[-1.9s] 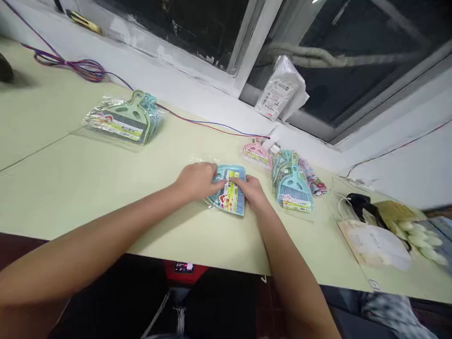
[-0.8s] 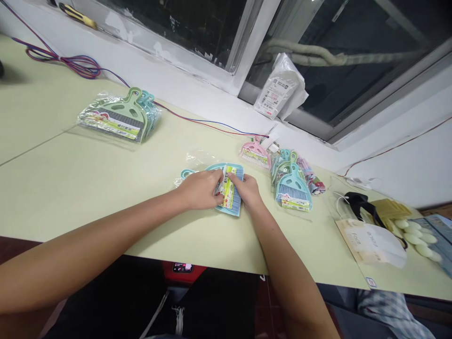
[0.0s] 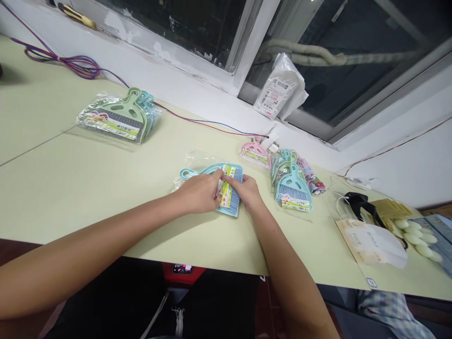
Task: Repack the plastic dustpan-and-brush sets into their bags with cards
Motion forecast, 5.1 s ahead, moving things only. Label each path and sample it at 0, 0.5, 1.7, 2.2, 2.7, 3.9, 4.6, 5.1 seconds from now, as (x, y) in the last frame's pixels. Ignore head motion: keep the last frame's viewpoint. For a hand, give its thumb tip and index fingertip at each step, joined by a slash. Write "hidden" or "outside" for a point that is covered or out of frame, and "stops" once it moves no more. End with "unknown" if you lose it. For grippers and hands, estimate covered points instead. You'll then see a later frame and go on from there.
blue dustpan-and-brush set in clear bag with card: (225, 189) (225, 189) (220, 185) (220, 185) (221, 180) (218, 171) stops
left hand: (216, 200)/(222, 183) (219, 192)/(225, 181) (188, 172)/(186, 168) (186, 173)/(187, 170) (190, 164)/(192, 159) (186, 159)/(190, 154) stops
right hand: (226, 178)/(229, 179) (226, 177)/(230, 180) (227, 176)/(232, 179) (227, 176)/(233, 180) (234, 171)/(238, 178) (232, 181)/(240, 166) (233, 181)/(242, 166) (238, 174)/(243, 169)

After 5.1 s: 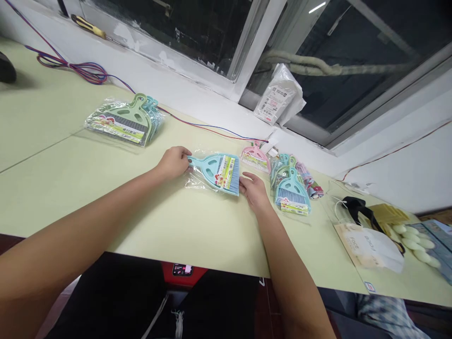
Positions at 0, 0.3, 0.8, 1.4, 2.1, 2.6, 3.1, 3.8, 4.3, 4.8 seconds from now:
blue dustpan-and-brush set in clear bag with card: (219, 172) (216, 170) (222, 177) (216, 170) (214, 168) (210, 171) stops
left hand: (189, 161)/(192, 157) (186, 159)/(190, 154) (191, 160)/(196, 157) (185, 155)/(190, 152) (183, 152)/(187, 148) (180, 158)/(184, 154) (182, 156)/(185, 160) stops
right hand: (239, 177)/(244, 173) (238, 176)/(243, 175) (244, 172)/(245, 176) (238, 182)/(235, 184) (229, 191)/(230, 192) (232, 196)/(232, 194) (235, 187)/(237, 192) (226, 179)/(223, 176) (232, 177)/(232, 172) (226, 176)/(225, 171)

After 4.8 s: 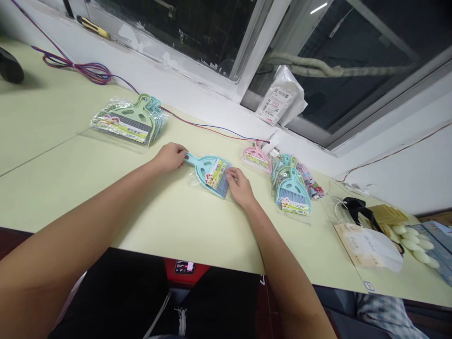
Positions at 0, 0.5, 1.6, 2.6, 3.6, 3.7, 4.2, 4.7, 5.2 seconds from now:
blue dustpan-and-brush set in clear bag with card: (212, 174) (211, 178) (257, 169) (257, 167) stops
green dustpan: (129, 120) (129, 120) (129, 120) (129, 120) (129, 120) (129, 120) (135, 128) (174, 164) (207, 178)
green hand brush with gray bristles: (132, 117) (132, 117) (132, 117) (132, 117) hidden hidden (140, 130) (174, 161) (206, 176)
clear plastic bag: (125, 124) (125, 124) (125, 124) (125, 124) (125, 124) (125, 124) (132, 133) (176, 168) (208, 182)
yellow-green printed label card: (121, 128) (121, 128) (121, 128) (121, 128) (121, 128) (121, 128) (136, 140) (182, 176) (220, 190)
left hand: (187, 155)/(189, 159) (188, 153)/(190, 158) (189, 148)/(191, 153) (191, 150)/(192, 155) (148, 115)/(141, 101) (149, 114)/(139, 104) (151, 110)/(136, 107) (174, 133)/(158, 128) (196, 145)/(190, 146)
right hand: (228, 175)/(227, 171) (223, 168)/(220, 165) (251, 148)/(262, 148) (256, 159)/(259, 161) (225, 180)/(223, 182) (226, 179)/(224, 181) (228, 178)/(225, 180) (229, 175)/(228, 177) (228, 181)/(232, 188)

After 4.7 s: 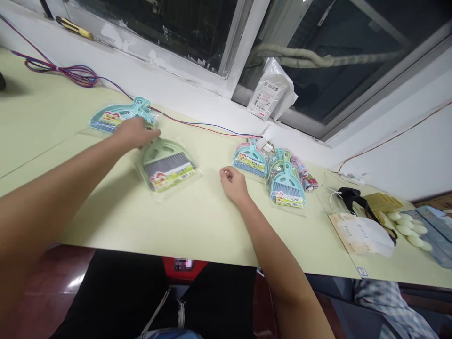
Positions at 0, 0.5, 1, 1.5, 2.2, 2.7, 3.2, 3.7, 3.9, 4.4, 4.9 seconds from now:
green dustpan: (165, 164) (199, 177) (200, 177) (182, 179) (185, 175) (199, 170) (236, 164) (249, 158) (248, 158) (246, 160) (252, 157)
green hand brush with gray bristles: (166, 161) (199, 174) (200, 174) (183, 178) (187, 175) (202, 170) (237, 163) (250, 158) (249, 158) (246, 160) (252, 157)
clear plastic bag: (167, 169) (200, 180) (200, 179) (183, 182) (187, 178) (196, 173) (186, 156) (193, 157) (196, 157) (196, 157) (200, 155)
yellow-green printed label card: (172, 176) (211, 187) (208, 188) (226, 184) (228, 181) (228, 181) (228, 181) (228, 181) (228, 181) (228, 181) (236, 180)
left hand: (164, 133)/(148, 129) (187, 144)/(182, 145) (192, 151)/(181, 145) (180, 150)/(178, 149) (173, 142)/(174, 145) (182, 135)/(182, 145) (180, 139)/(173, 146) (186, 147)/(181, 133) (196, 165)/(194, 155) (208, 155)/(200, 142) (229, 181)/(230, 174)
right hand: (222, 172)/(221, 174) (222, 178)/(226, 184) (222, 183)/(225, 186) (233, 169)/(234, 169) (211, 180)/(212, 183) (222, 170)/(234, 174) (253, 165)/(264, 165) (266, 163)/(275, 166) (264, 163)/(273, 167) (263, 164)/(272, 167) (266, 162)/(275, 167)

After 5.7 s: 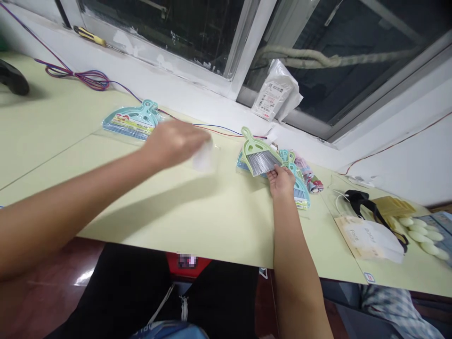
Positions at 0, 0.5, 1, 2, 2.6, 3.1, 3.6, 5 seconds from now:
green dustpan: (259, 156) (254, 159) (236, 162) (213, 192) (210, 203) (213, 210) (199, 190) (181, 186)
green hand brush with gray bristles: (260, 156) (254, 159) (237, 162) (217, 194) (221, 203) (235, 203) (252, 187) (222, 190)
clear plastic bag: (206, 158) (206, 158) (193, 148) stops
yellow-green printed label card: (203, 155) (192, 148) (186, 143) stops
right hand: (273, 163)/(282, 169) (268, 163)/(278, 169) (252, 163)/(262, 169) (216, 180)/(214, 172) (218, 186)/(223, 183) (224, 188)/(228, 184) (249, 175)/(252, 171) (222, 181)/(222, 177)

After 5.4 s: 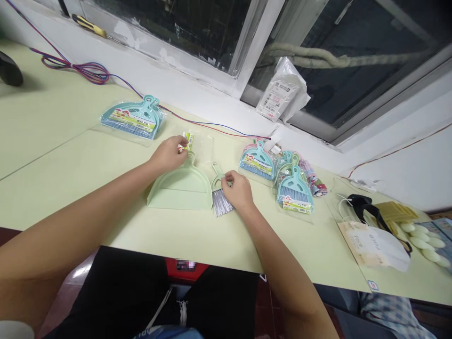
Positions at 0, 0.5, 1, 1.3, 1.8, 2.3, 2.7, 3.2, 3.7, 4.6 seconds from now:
green dustpan: (182, 186) (182, 186) (182, 186) (182, 186) (182, 186) (182, 186) (182, 186) (182, 186) (185, 192) (204, 215)
green hand brush with gray bristles: (221, 191) (221, 191) (221, 191) (221, 191) (221, 191) (221, 191) (223, 192) (223, 192) (235, 190) (217, 211)
left hand: (187, 153)/(190, 144) (188, 151)/(192, 147) (186, 148)/(189, 144) (185, 147)/(187, 144) (186, 148)/(188, 145) (185, 150)/(186, 147) (185, 152)/(187, 148) (185, 151)/(185, 148) (189, 163)/(182, 164) (203, 173)/(202, 176)
right hand: (224, 179)/(223, 178) (225, 180)/(224, 178) (224, 177)/(223, 176) (225, 177)/(223, 176) (224, 177)/(224, 176) (222, 181)/(223, 177) (222, 182)/(224, 178) (222, 183)/(224, 179) (236, 180)/(238, 176) (217, 195)/(215, 188)

